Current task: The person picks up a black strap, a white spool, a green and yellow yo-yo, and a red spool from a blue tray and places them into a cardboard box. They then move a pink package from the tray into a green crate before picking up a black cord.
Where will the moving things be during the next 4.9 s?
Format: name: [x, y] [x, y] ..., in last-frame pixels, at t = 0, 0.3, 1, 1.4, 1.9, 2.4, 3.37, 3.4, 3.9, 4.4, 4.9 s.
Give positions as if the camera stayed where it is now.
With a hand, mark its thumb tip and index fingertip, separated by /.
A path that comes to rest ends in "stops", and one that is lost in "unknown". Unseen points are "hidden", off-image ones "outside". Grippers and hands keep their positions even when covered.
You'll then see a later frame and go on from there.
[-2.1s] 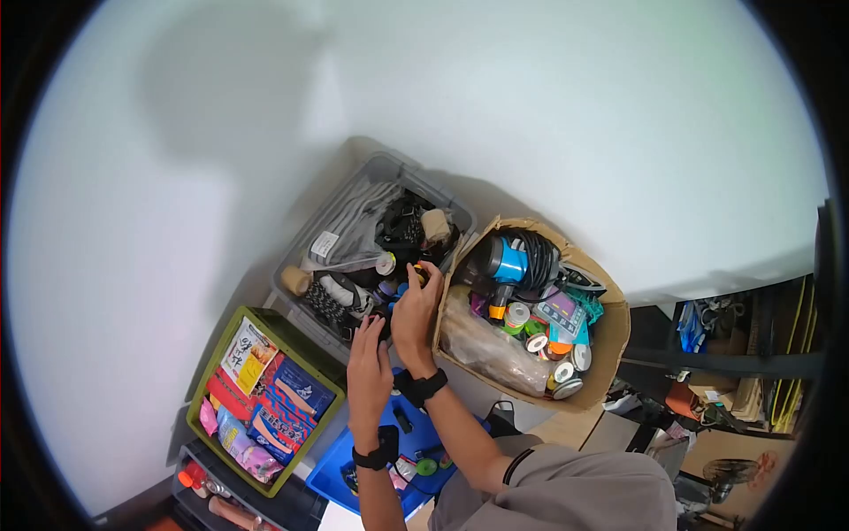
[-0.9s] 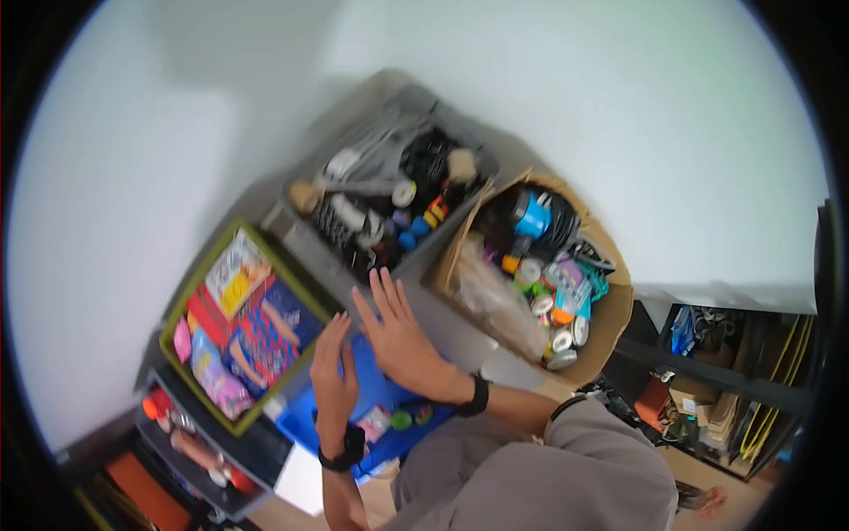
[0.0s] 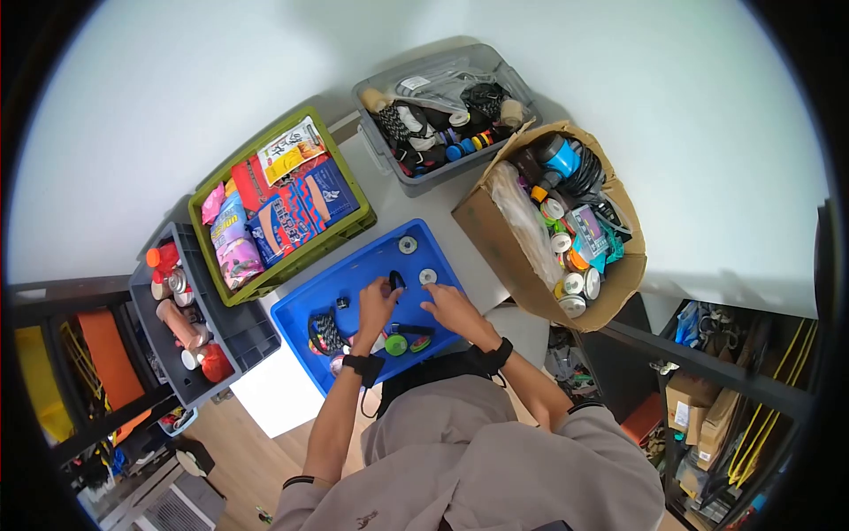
wide black strap: [397, 280] [373, 301] [309, 425] [316, 442] [387, 416] [498, 354] [463, 145] [465, 139] hidden hidden hidden
left hand: [399, 291]/[387, 282] [374, 319]/[366, 304] [325, 417]/[311, 408] [327, 437]/[314, 419] [391, 412]/[382, 391] [478, 355]/[476, 338] [470, 150]/[462, 143] [468, 141]/[462, 135] [469, 130]/[463, 125] [440, 146]/[436, 136] [379, 312]/[371, 300]
right hand: [423, 305]/[424, 288] [397, 319]/[402, 282] [342, 429]/[333, 411] [350, 442]/[340, 428] [426, 408]/[413, 397] [526, 362]/[521, 344] [508, 187]/[513, 163] [506, 185]/[511, 162] [492, 182]/[492, 164] [496, 213]/[492, 192] [414, 287]/[413, 274]

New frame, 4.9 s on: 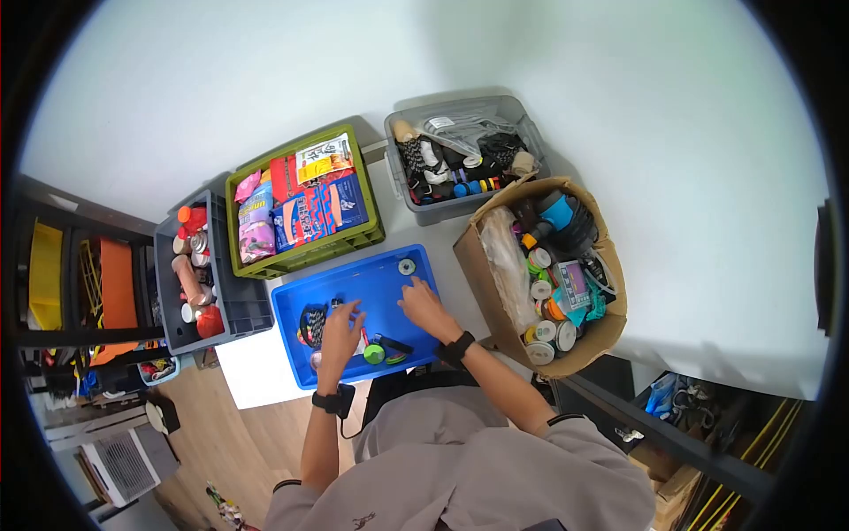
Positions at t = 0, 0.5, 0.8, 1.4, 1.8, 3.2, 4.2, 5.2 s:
white spool with yellow line: [406, 267] [406, 267] [406, 267] [393, 271] [352, 294] [299, 352] [528, 298] [540, 289]
left hand: [362, 314]/[358, 302] [333, 338]/[332, 324] [299, 343]/[298, 329] [277, 356]/[276, 342] [290, 359]/[290, 344] [276, 365]/[267, 352] [500, 311]/[518, 296] [482, 325]/[493, 314]
right hand: [402, 304]/[404, 292] [398, 300]/[401, 288] [393, 304]/[393, 292] [388, 301]/[388, 283] [349, 328]/[346, 304] [291, 370]/[289, 351] [538, 296]/[551, 293] [545, 302]/[545, 288]

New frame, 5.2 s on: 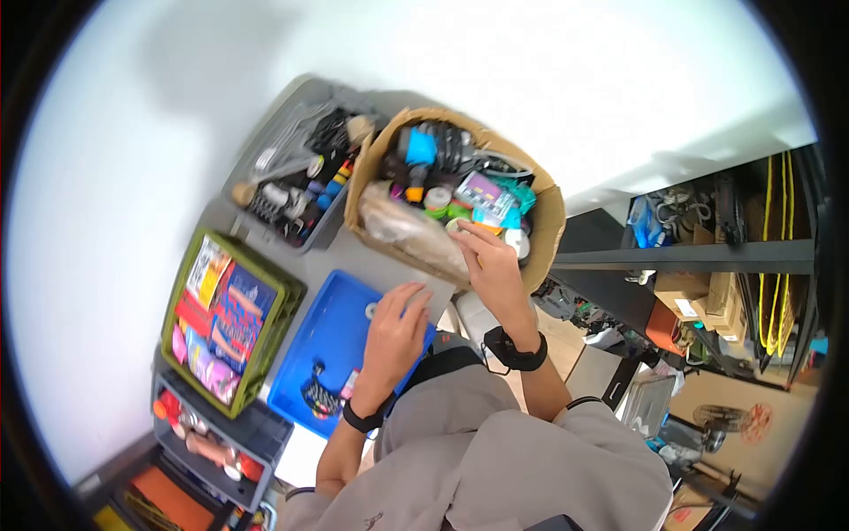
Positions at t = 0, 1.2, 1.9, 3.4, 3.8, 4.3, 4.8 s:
white spool: [371, 311] [353, 349] [322, 428] [502, 252] [498, 254] stops
left hand: [426, 311]/[427, 294] [352, 402]/[346, 391] [317, 431]/[318, 417] [517, 268]/[515, 255] [521, 272]/[522, 255] [425, 347]/[419, 336] [380, 388]/[375, 378]
right hand: [465, 245]/[455, 232] [364, 370]/[354, 352] [343, 437]/[317, 417] [533, 239]/[536, 221] [536, 230]/[535, 214] [445, 325]/[434, 305] [393, 369]/[386, 354]

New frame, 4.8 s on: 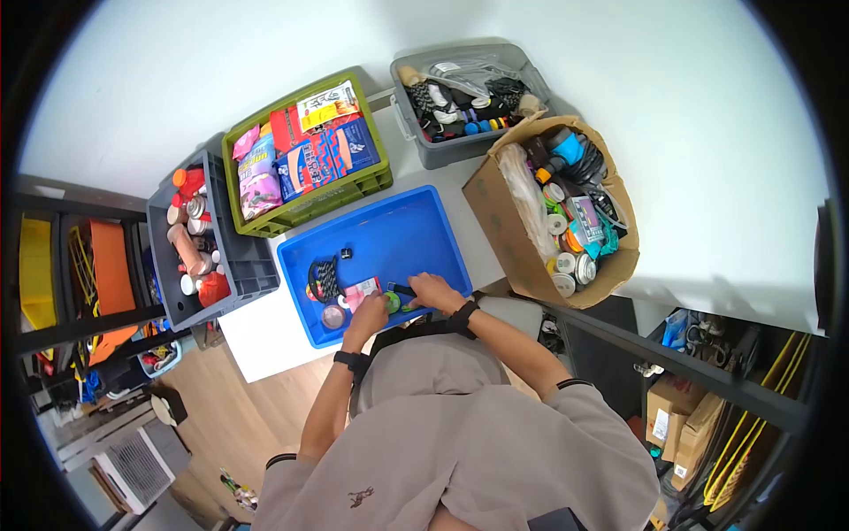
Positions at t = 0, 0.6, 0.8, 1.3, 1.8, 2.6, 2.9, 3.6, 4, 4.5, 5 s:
green spool with red label: [410, 307] [407, 308] [404, 311] [376, 290] [355, 289] [412, 297] [436, 294] [555, 254] [596, 265] stops
left hand: [385, 309]/[387, 298] [386, 303]/[381, 290] [384, 306]/[380, 293] [360, 295]/[361, 293] [344, 298]/[343, 287] [396, 303]/[393, 287] [414, 299]/[417, 289] [552, 260]/[549, 246] [595, 267]/[592, 260] [591, 271]/[590, 264] [558, 278]/[560, 266]
right hand: [410, 301]/[413, 285] [409, 316]/[412, 305] [412, 320]/[408, 307] [390, 302]/[385, 291] [377, 305]/[369, 283] [417, 297]/[422, 280] [450, 294]/[463, 276] [571, 258]/[575, 248] [612, 267]/[618, 264] [601, 285]/[605, 274] [583, 278]/[584, 255]

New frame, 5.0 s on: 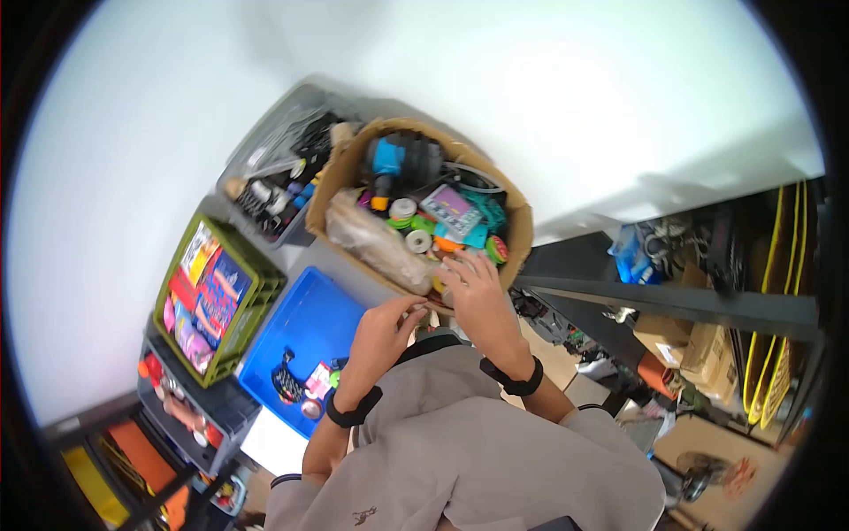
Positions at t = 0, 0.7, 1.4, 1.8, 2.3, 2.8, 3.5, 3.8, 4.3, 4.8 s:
green spool with red label: [338, 381] [338, 381] [328, 386] [290, 400] [283, 410] [338, 375] [446, 266] [438, 257] [430, 250] [430, 250]
left hand: [421, 314]/[421, 299] [332, 389]/[321, 382] [331, 391]/[323, 384] [283, 415]/[277, 404] [280, 414]/[282, 407] [328, 385]/[326, 371] [427, 286]/[419, 269] [437, 282]/[440, 267] [437, 285]/[431, 262] [338, 370]/[332, 358]
right hand: [456, 293]/[443, 269] [339, 369]/[333, 360] [334, 390]/[327, 382] [306, 405]/[298, 404] [294, 410]/[274, 406] [334, 387]/[336, 363] [450, 272]/[461, 256] [445, 253]/[449, 238] [457, 262]/[447, 242] [344, 333]/[334, 316]

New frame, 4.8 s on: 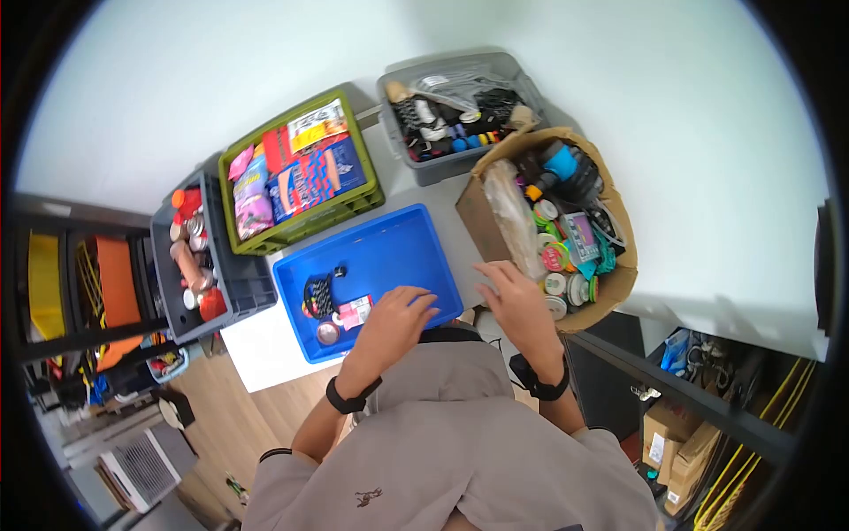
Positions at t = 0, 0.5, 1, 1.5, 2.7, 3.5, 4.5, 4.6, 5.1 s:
thin black strap: hidden [388, 306] [385, 312] [330, 327] [397, 224] [450, 123] hidden hidden hidden
left hand: [435, 314]/[433, 299] [363, 330]/[360, 324] [356, 335]/[353, 321] [316, 319]/[317, 309] [376, 234]/[376, 225] [445, 128]/[445, 122] [499, 130]/[498, 126] [501, 133]/[501, 128] [468, 131]/[471, 118]
right hand: [483, 283]/[482, 263] [396, 319]/[399, 308] [395, 322]/[395, 311] [342, 334]/[341, 333] [419, 235]/[421, 223] [442, 147]/[461, 124] [456, 120]/[492, 114] [456, 120]/[493, 113] [443, 133]/[474, 117]

